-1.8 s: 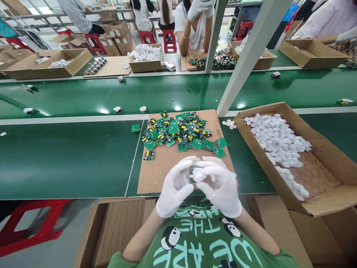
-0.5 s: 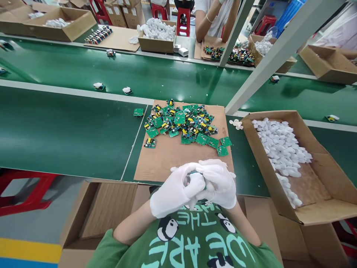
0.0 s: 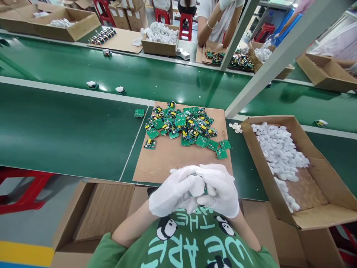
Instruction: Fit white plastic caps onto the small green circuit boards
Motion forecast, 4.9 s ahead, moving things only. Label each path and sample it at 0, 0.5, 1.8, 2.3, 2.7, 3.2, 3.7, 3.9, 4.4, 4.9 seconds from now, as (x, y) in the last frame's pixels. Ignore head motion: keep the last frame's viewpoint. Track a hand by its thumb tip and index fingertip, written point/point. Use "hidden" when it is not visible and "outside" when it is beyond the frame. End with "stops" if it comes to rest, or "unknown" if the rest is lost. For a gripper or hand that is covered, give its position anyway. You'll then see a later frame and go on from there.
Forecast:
green circuit board: (201, 188) (191, 185) (197, 185) (182, 174) (197, 124) (207, 100) stops
white plastic cap: (196, 186) (195, 184) (195, 184) (184, 173) (197, 120) (208, 97) stops
green circuit board: (150, 144) (150, 144) (150, 144) (150, 144) (150, 144) (150, 144) (152, 142) (159, 145) (192, 164) (198, 171)
white plastic cap: hidden hidden hidden hidden (222, 167) (222, 167) (228, 172) (223, 174) (218, 178) (216, 177)
left hand: (201, 175)/(207, 183) (209, 188)/(208, 185) (206, 178)/(214, 185) (206, 184)/(206, 178) (163, 144)/(164, 135) (151, 146)/(143, 138) (157, 144)/(145, 136) (163, 150)/(153, 141) (188, 164)/(192, 151) (197, 166)/(202, 155)
right hand: (202, 200)/(197, 178) (202, 202)/(195, 176) (204, 203)/(207, 183) (195, 189)/(195, 168) (198, 126)/(196, 126) (211, 123)/(211, 115) (222, 171)/(220, 168) (218, 179)/(219, 168) (217, 181)/(215, 175) (215, 180)/(209, 170)

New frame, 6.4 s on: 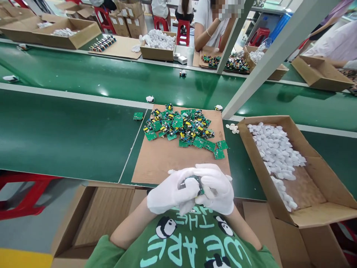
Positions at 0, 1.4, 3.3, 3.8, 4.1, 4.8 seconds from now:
green circuit board: (194, 185) hidden (186, 183) (194, 112) (206, 105) (202, 104)
white plastic cap: (191, 184) hidden (188, 182) (194, 109) (205, 102) (202, 102)
green circuit board: hidden hidden hidden hidden (156, 128) (175, 138)

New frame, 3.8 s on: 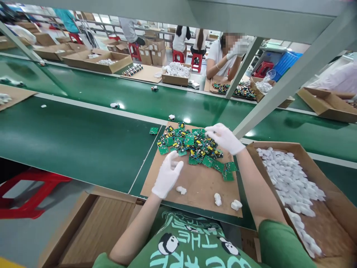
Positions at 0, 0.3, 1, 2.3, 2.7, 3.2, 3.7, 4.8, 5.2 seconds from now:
green circuit board: (209, 135) (219, 128) (137, 118) stops
white plastic cap: (209, 132) (219, 126) (137, 117) stops
green circuit board: hidden (169, 143) (189, 155) (212, 192) (209, 185) (210, 182) (207, 189) (212, 203) (206, 210)
white plastic cap: (237, 205) (237, 205) (245, 205) (225, 195) (217, 188) (217, 186) (214, 191) (209, 200) (208, 203)
left hand: (182, 159)/(177, 150) (179, 149)/(176, 139) (197, 163)/(183, 143) (218, 201)/(216, 181) (206, 187)/(210, 174) (210, 199)/(208, 174) (202, 183)/(205, 173) (215, 197)/(218, 204) (214, 198)/(219, 204)
right hand: (208, 132)/(205, 131) (214, 125)/(215, 126) (239, 202)/(237, 196) (224, 196)/(226, 192) (217, 192)/(214, 181) (214, 188)/(218, 180) (207, 194)/(212, 186) (210, 216)/(213, 197) (213, 216)/(209, 202)

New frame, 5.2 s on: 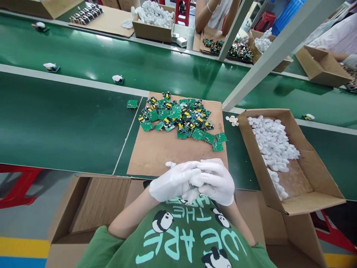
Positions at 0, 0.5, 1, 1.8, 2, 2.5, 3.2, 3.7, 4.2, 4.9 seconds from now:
green circuit board: (194, 184) (192, 189) (188, 182) (190, 186) (193, 181) (184, 175) (181, 173) (194, 103) (208, 86) (208, 86)
white plastic cap: (196, 179) (197, 187) (193, 182) (189, 184) (190, 180) (187, 176) (186, 173) (195, 98) (209, 83) (209, 83)
green circuit board: (147, 126) (147, 126) (147, 126) (147, 126) (147, 126) (147, 126) (147, 126) (147, 126) (148, 131) (183, 154)
white plastic cap: hidden hidden hidden hidden hidden hidden hidden (207, 169) (207, 169) (214, 165)
left hand: (203, 173)/(208, 176) (201, 176)/(213, 177) (204, 198)/(206, 187) (202, 181)/(203, 191) (201, 174)/(199, 185) (198, 187)/(201, 185) (200, 184)/(204, 181) (151, 134)/(143, 120) (149, 134)/(149, 127) (183, 159)/(185, 142)
right hand: (201, 189)/(198, 176) (200, 195)/(198, 174) (196, 190)/(194, 184) (193, 197)/(195, 175) (193, 197)/(198, 181) (191, 185)/(188, 167) (190, 192)/(188, 168) (196, 110)/(193, 108) (210, 137)/(207, 125) (207, 172)/(207, 155)

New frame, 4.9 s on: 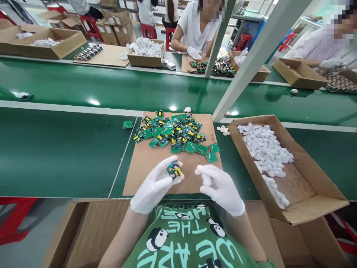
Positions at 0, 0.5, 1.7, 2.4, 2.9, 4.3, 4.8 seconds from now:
green circuit board: (175, 170) (189, 179) (196, 199) (196, 198) (192, 205) (185, 201) (182, 201)
white plastic cap: (205, 179) (201, 184) (192, 195) (194, 199) (193, 210) (181, 201) (183, 202)
left hand: (173, 176)/(176, 158) (185, 184)/(191, 166) (200, 191)/(199, 196) (200, 205)/(208, 205) (197, 202)/(209, 211) (196, 189)/(202, 197) (199, 209)/(205, 210)
right hand: (201, 186)/(197, 169) (200, 183)/(197, 181) (188, 208)/(191, 186) (193, 206)/(190, 191) (197, 221)/(194, 198) (188, 208)/(193, 186) (194, 210)/(189, 192)

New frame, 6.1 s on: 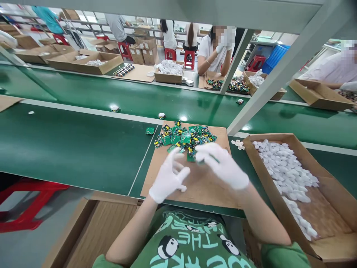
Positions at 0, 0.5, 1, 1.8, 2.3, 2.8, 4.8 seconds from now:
green circuit board: (199, 156) (208, 127) (201, 122) stops
white plastic cap: (200, 153) (208, 124) (201, 120) stops
green circuit board: (173, 150) (172, 150) (172, 161) (194, 179) (201, 182) (204, 189) (196, 197)
white plastic cap: (182, 187) (182, 187) (185, 180) (212, 187) (208, 184) (208, 191) (201, 198)
left hand: (187, 167)/(182, 150) (175, 153)/(174, 147) (174, 163)/(172, 157) (191, 175)/(197, 167) (201, 180)/(204, 173) (207, 188)/(211, 177) (215, 209)/(214, 211)
right hand: (201, 154)/(195, 152) (203, 132)/(203, 129) (185, 182)/(181, 180) (214, 183)/(211, 183) (209, 186)/(209, 176) (206, 195)/(207, 184) (206, 214)/(202, 194)

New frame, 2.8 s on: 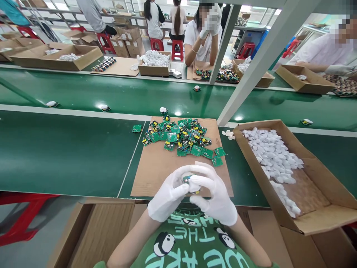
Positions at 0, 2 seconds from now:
green circuit board: (190, 184) (176, 191)
white plastic cap: (194, 185) (187, 193)
left hand: (191, 182)/(198, 170) (201, 202)/(201, 204)
right hand: (193, 189)/(191, 179) (191, 208)/(187, 188)

